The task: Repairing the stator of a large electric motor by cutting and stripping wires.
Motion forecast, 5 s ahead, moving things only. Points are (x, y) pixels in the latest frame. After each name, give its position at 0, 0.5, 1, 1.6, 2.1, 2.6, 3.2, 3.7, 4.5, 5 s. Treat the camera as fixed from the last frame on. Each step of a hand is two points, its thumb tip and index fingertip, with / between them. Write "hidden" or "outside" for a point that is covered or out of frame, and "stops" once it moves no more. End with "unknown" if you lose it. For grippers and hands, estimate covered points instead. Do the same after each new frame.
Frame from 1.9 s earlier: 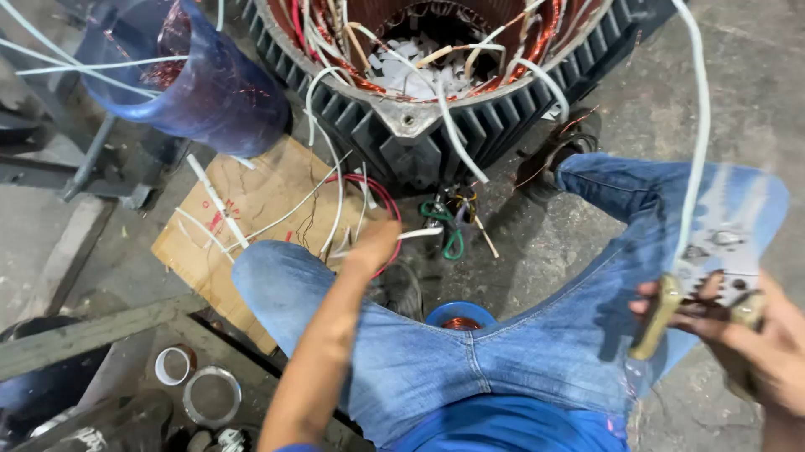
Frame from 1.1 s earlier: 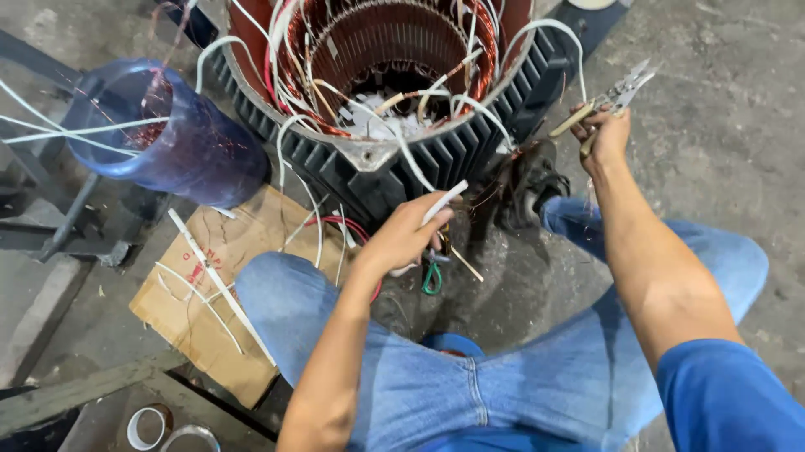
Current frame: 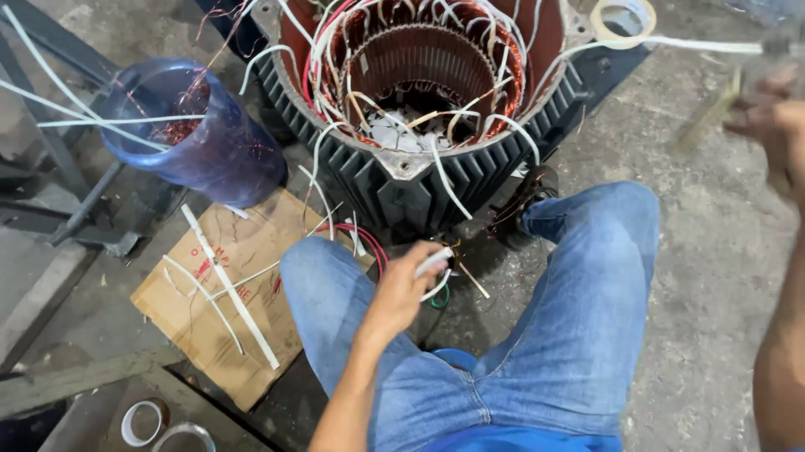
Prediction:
wire stripper pliers with tan handles: (745, 78) (722, 331) (462, 228) (434, 224) (427, 220) (430, 216) (429, 216) (428, 228) (425, 219) (428, 219)
short thick white cable: (430, 262) (366, 188) (375, 187) (367, 188) (366, 188) (402, 200) stops
long white stator lead wire: (660, 41) (542, 74) stops
left hand: (432, 275)/(444, 251) (354, 202)/(360, 199) (362, 202)/(373, 191) (356, 200)/(367, 194) (358, 197)/(367, 185) (393, 209)/(401, 202) (391, 206)/(402, 194) (396, 213)/(405, 210) (400, 208)/(402, 213) (400, 208)/(404, 204)
right hand: (763, 117)/(760, 88) (765, 298)/(762, 265) (459, 270)/(438, 236) (444, 256)/(433, 236) (439, 252)/(428, 223) (438, 246)/(428, 212) (430, 242)/(426, 207) (439, 251)/(427, 199) (427, 255)/(416, 215) (429, 253)/(417, 218)

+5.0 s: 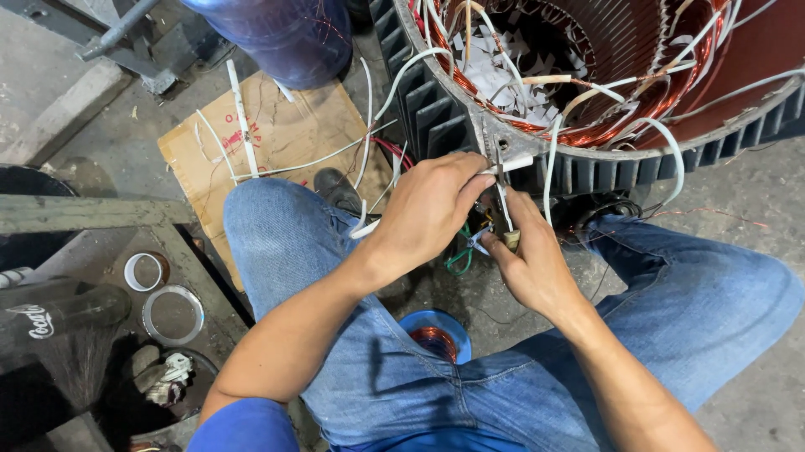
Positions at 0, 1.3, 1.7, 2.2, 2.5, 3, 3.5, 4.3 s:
wire stripper pliers with tan handles: (502, 197) (492, 189) (493, 198) (490, 194) (487, 188) (498, 199) (513, 214) (507, 203)
short thick white cable: (488, 172) (483, 161) (364, 205) (369, 206) (369, 209) (488, 171) (494, 186) (387, 284)
left hand: (485, 180)/(489, 173) (473, 170)/(471, 182) (472, 173)/(475, 171) (463, 182)/(470, 154) (466, 176)/(467, 154) (484, 184)/(477, 185) (491, 193)/(499, 209) (486, 181)/(488, 205)
right hand: (484, 239)/(488, 189) (471, 221)/(479, 199) (474, 245)/(467, 211) (476, 228)/(473, 216) (474, 224)/(473, 210) (477, 227)/(479, 200) (494, 255)/(495, 248) (491, 237)/(487, 213)

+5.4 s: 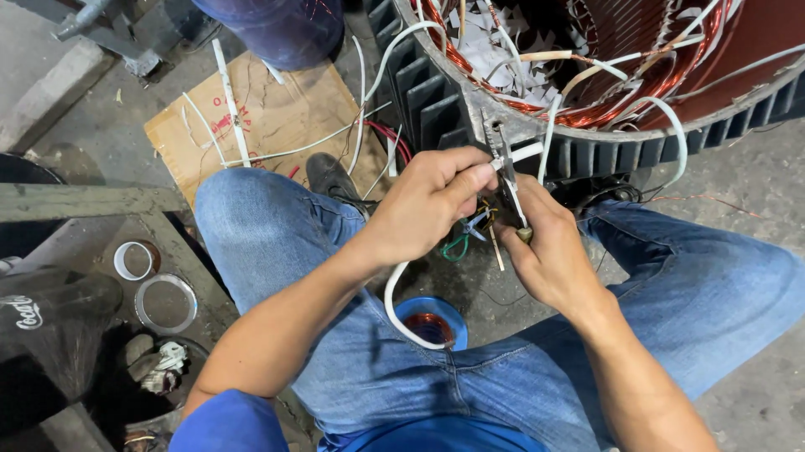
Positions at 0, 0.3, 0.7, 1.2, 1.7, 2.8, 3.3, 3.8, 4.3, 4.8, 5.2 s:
wire stripper pliers with tan handles: (509, 190) (511, 190) (525, 211) (478, 223) (432, 232) hidden (407, 233) stops
short thick white cable: (398, 270) (411, 258) (393, 256) (408, 118) (404, 122) (349, 131) (315, 134) (361, 29) (399, 7) (380, 41) (415, 64)
gray utility knife: hidden hidden hidden hidden hidden hidden (451, 239) (601, 307) (770, 236) (541, 41) (548, 39)
left hand: (483, 169)/(503, 182) (489, 166)/(501, 185) (491, 182)/(500, 202) (410, 134)/(427, 112) (397, 131)/(425, 129) (445, 123)/(448, 117) (426, 104)/(433, 102) (456, 82)/(465, 75) (468, 75)/(480, 71) (472, 103)/(477, 99) (383, 61)/(422, 83)
right hand: (494, 224)/(490, 194) (511, 224)/(506, 173) (518, 252)/(492, 212) (502, 267)/(485, 199) (434, 256)/(450, 230) (403, 211)/(414, 196) (452, 254)/(456, 234) (623, 345)/(580, 278) (804, 283)/(803, 191) (511, 87)/outside (502, 97)/outside

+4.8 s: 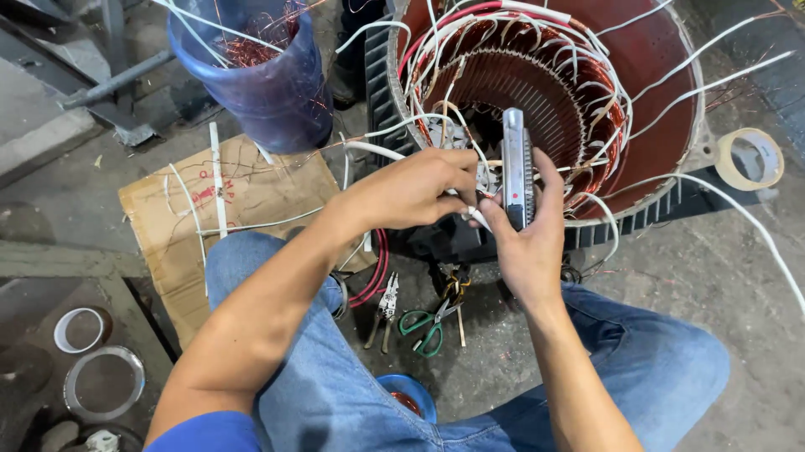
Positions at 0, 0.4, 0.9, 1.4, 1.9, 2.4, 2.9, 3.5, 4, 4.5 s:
short thick white cable: (396, 156) (419, 173) (377, 76) (406, 69) (455, 158) stops
gray utility knife: (517, 173) (523, 173) (529, 196) (561, 239) (541, 243) (491, 205) (488, 203) (483, 202) (479, 206) (480, 214)
left hand: (465, 211)/(469, 209) (396, 169)/(421, 187) (383, 68)/(411, 98) (411, 70)/(432, 105) (422, 65)/(440, 105) (417, 65)/(436, 104) stops
right hand: (494, 202)/(550, 152) (488, 210)/(546, 149) (518, 223)/(542, 167) (568, 260)/(571, 223) (544, 272)/(561, 228) (505, 231)/(496, 186) (504, 229)/(496, 182) (502, 230)/(490, 181) (496, 235)/(486, 182) (501, 249)/(488, 188)

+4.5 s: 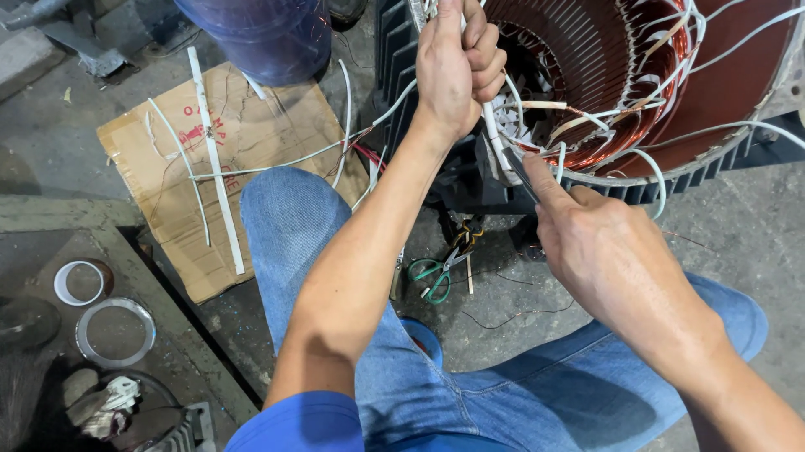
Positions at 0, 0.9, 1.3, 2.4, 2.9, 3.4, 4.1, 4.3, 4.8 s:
gray utility knife: (525, 178) (523, 193) (517, 201) (528, 171) (528, 167) (533, 169) (523, 165) (520, 166) (523, 184)
right hand: (549, 219)/(536, 146) (545, 241)/(544, 177) (524, 241)/(533, 191) (542, 202)/(536, 145) (542, 199)/(538, 143) (544, 200)/(542, 143) (538, 200)/(538, 138) (539, 202)/(534, 139) (542, 222)/(540, 161)

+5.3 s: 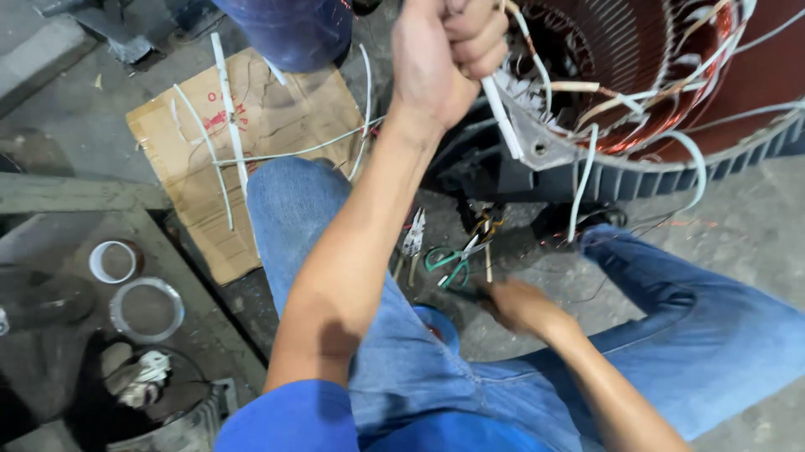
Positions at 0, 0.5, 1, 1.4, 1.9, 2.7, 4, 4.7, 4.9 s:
short thick white cable: (488, 85) (409, 49) (461, 34) (482, 54) (481, 72) (459, 36) (482, 59) (459, 45) (458, 47)
gray utility knife: (478, 298) (443, 257) (448, 247) stops
left hand: outside/(447, 21) outside/(398, 46) outside/(464, 65) (453, 9)/(495, 68) (481, 58)/(508, 124) (477, 55)/(509, 128) (509, 67)/(531, 139) (462, 43)/(496, 122) (465, 43)/(498, 123)
right hand: (481, 299)/(477, 287) (441, 268)/(447, 258) (572, 241)/(559, 236) (526, 167)/(505, 166) (526, 183)/(518, 190) (531, 184)/(522, 170) (525, 185)/(527, 184) (538, 182)/(513, 180) (531, 177)/(509, 181)

